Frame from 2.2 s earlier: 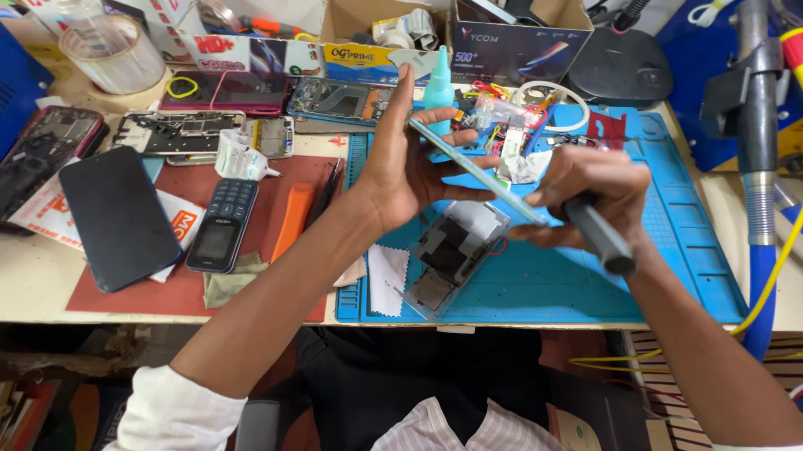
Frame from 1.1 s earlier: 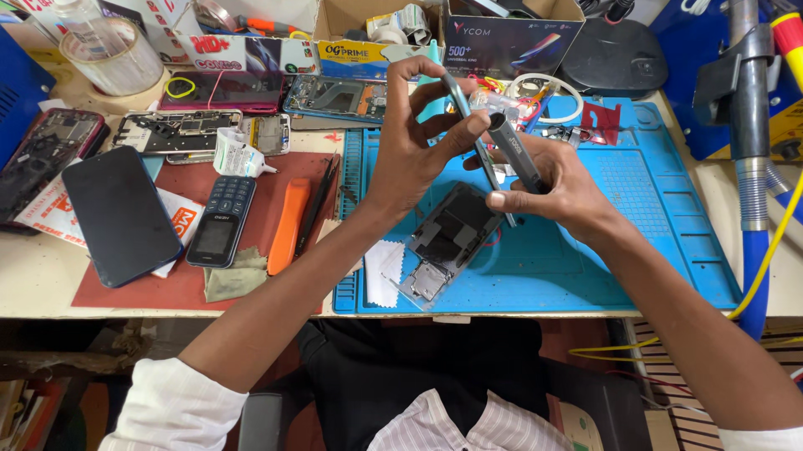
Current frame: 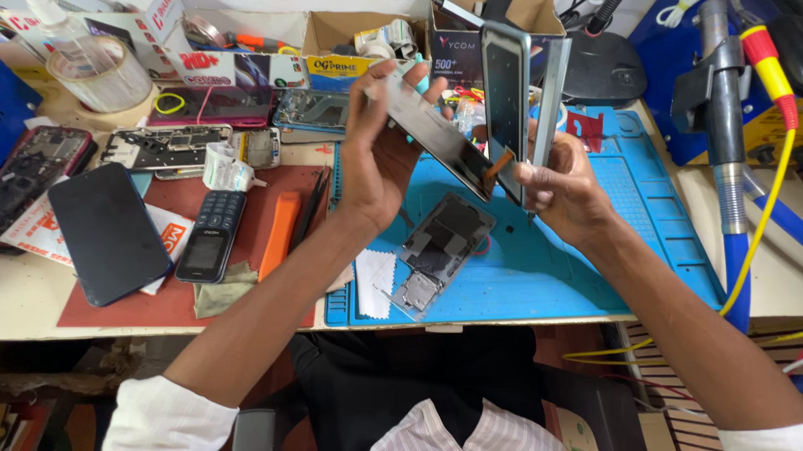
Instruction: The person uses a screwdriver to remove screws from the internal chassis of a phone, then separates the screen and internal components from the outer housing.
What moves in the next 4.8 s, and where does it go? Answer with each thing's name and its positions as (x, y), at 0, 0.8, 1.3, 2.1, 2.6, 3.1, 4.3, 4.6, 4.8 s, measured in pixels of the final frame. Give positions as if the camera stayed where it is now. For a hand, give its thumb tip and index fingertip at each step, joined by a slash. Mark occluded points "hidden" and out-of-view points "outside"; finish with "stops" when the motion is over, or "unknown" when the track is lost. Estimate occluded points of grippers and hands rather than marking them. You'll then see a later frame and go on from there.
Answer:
light blue opened smartphone: (502, 115) (533, 116) (528, 114) (532, 115) (532, 113) (547, 99) (572, 95) (573, 98) (567, 98)
gray electric screwdriver: (548, 119) (567, 118) (571, 113) (570, 110) (568, 113) (580, 105) (593, 97) (596, 101) (588, 106)
left hand: (377, 90)/(389, 61) (355, 94)/(396, 76) (378, 118)/(417, 96) (374, 123)/(421, 97) (370, 109)/(427, 92) (381, 96)/(434, 97) (388, 114)/(449, 111) (388, 112)/(452, 110) (386, 102)/(452, 105)
right hand: (522, 174)/(504, 144) (504, 191)/(518, 101) (509, 189)/(523, 97) (514, 187)/(521, 97) (517, 183)/(523, 102) (525, 169)/(539, 89) (550, 155)/(560, 73) (546, 158)/(556, 75) (543, 160)/(551, 76)

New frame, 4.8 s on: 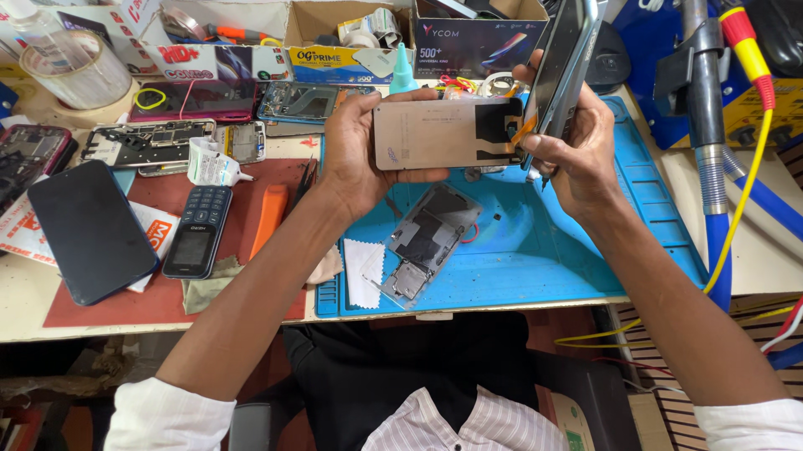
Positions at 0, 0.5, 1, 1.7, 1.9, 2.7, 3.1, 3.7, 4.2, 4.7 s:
light blue opened smartphone: (553, 78) (462, 133) (447, 148) (436, 139) (373, 118) (345, 125) (338, 156) stops
gray electric screwdriver: (575, 88) (503, 137) (494, 192) (517, 187) (551, 166) (480, 145) (543, 112) (526, 114) (538, 107) (545, 103)
gray phone inner chassis plate: (429, 243) (429, 243) (429, 243) (429, 243) (429, 243) (429, 243) (429, 243) (437, 242) (432, 223) (423, 227)
left hand: (371, 89)/(439, 90) (395, 76)/(445, 100) (401, 80)/(460, 94) (461, 157)/(455, 83) (380, 73)/(412, 72) (376, 143)/(312, 76) (433, 129)/(393, 135) (454, 250)/(446, 162) (455, 218)/(455, 165) (454, 183)/(464, 173)
right hand: (531, 144)/(537, 59) (481, 188)/(488, 104) (477, 202)/(476, 107) (469, 218)/(479, 94) (487, 172)/(479, 101) (492, 174)/(464, 136) (553, 100)/(522, 94) (523, 125)/(515, 99) (539, 105)/(528, 89) (532, 110)/(530, 93)

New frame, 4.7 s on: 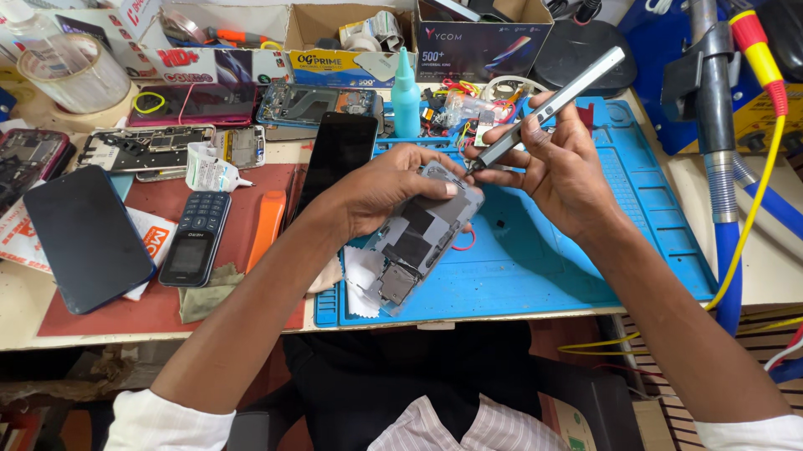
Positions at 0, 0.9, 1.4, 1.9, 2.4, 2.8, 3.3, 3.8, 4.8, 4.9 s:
gray electric screwdriver: (547, 110) (535, 120) (535, 121) (534, 122) (534, 122) (532, 123) (530, 125) (530, 123) (525, 127) (525, 127)
left hand: (454, 192)/(464, 181) (451, 204)/(450, 197) (452, 207)/(455, 196) (451, 207)/(452, 199) (447, 207)/(454, 199) (451, 210)/(454, 201) (451, 212)/(455, 199) (451, 204)/(453, 206) (443, 194)/(450, 207) (444, 193)/(449, 207)
right hand: (533, 117)/(532, 99) (513, 133)/(520, 111) (512, 134)/(518, 116) (511, 135)/(518, 116) (509, 138)/(516, 115) (507, 138)/(516, 116) (508, 137)/(515, 119) (505, 138)/(512, 118) (500, 141)/(506, 124) (500, 141)/(506, 123)

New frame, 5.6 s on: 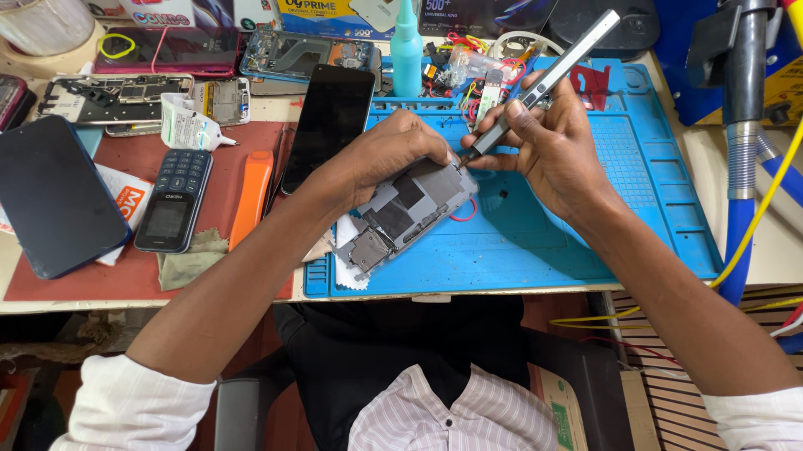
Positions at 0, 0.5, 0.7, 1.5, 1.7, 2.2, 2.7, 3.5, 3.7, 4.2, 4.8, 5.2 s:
gray electric screwdriver: (542, 85) (542, 84) (541, 83) (542, 85) (541, 86) (554, 77) (545, 78) (551, 74) (560, 74) (441, 80) (385, 68) (387, 150)
gray phone inner chassis plate: (406, 210) (406, 210) (406, 210) (406, 210) (406, 210) (406, 209) (428, 210) (439, 219) stops
left hand: (444, 160)/(445, 175) (444, 158)/(443, 173) (443, 157)/(442, 173) (442, 157)/(439, 172) (442, 156)/(439, 171) (441, 154)/(456, 163) (442, 91)/(471, 145) (481, 124)/(492, 131) (472, 109)/(480, 118) (486, 158)/(485, 115) (473, 120)/(441, 101) (476, 154)/(479, 135)
right hand: (512, 101)/(517, 80) (512, 103)/(517, 80) (511, 101)/(518, 82) (511, 103)/(516, 82) (511, 104)/(516, 81) (537, 81)/(537, 66) (539, 79)/(529, 64) (533, 84)/(532, 67) (535, 84)/(540, 70) (524, 93)/(498, 111) (493, 139)/(488, 140) (497, 130)/(493, 132)

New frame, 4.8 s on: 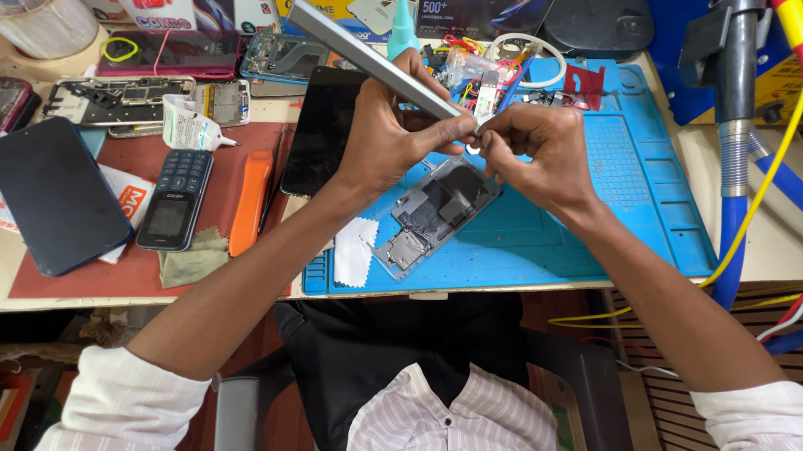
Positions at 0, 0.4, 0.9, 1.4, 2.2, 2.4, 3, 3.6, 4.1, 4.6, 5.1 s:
gray electric screwdriver: (381, 68) (384, 148) (372, 135) (368, 133) (347, 112) (353, 114) (386, 151) (392, 167) (378, 131) (392, 165) (378, 133)
left hand: (468, 119)/(437, 100) (471, 152)/(474, 134) (474, 140)/(460, 133) (473, 146)/(459, 137) (457, 127)/(445, 122) (460, 130)/(447, 124) (474, 157)/(471, 144) (476, 161)/(474, 144) (483, 146)/(467, 138) (476, 161)/(472, 147) (477, 152)/(470, 140)
right hand: (489, 138)/(484, 139) (493, 129)/(489, 131) (484, 132)/(479, 130) (489, 138)/(480, 130) (519, 114)/(509, 109) (493, 132)/(491, 126) (491, 148)/(496, 135) (495, 140)/(494, 124) (497, 140)/(495, 128) (495, 138)/(494, 136) (492, 138)/(486, 132)

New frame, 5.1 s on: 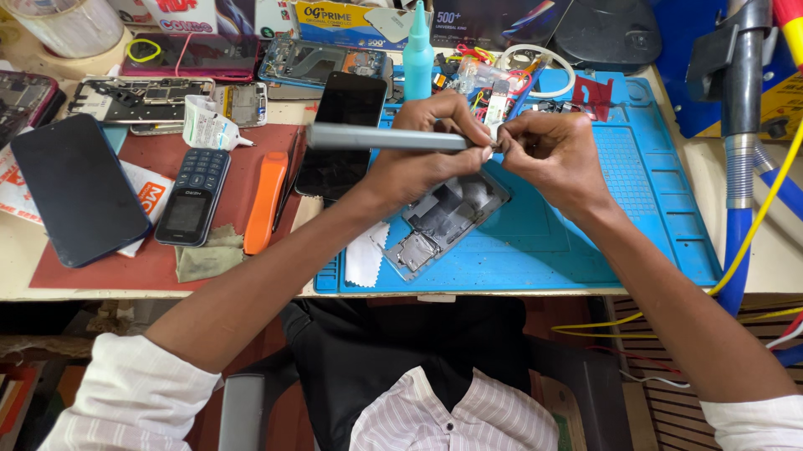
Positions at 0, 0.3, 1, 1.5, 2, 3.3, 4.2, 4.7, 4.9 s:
light blue opened smartphone: (341, 124) (341, 124) (341, 124) (341, 124) (341, 124) (349, 122) (449, 153) (439, 159) (430, 160)
gray electric screwdriver: (391, 139) (379, 126) (375, 119) (436, 211) (456, 221) (532, 85) (617, 74) (606, 85) (605, 81)
left hand: (489, 160)/(481, 148) (484, 144)/(475, 133) (477, 128)/(468, 120) (482, 159)/(466, 139) (486, 163)/(486, 123) (354, 100)/(379, 78) (421, 63)/(482, 87) (415, 69)/(474, 89) (413, 68)/(474, 89)
right hand: (502, 146)/(496, 141) (508, 138)/(503, 141) (521, 137)/(514, 137) (477, 201)/(503, 140) (469, 199)/(477, 169) (524, 116)/(517, 91) (574, 86)/(591, 69) (551, 102)/(574, 89) (551, 100)/(578, 86)

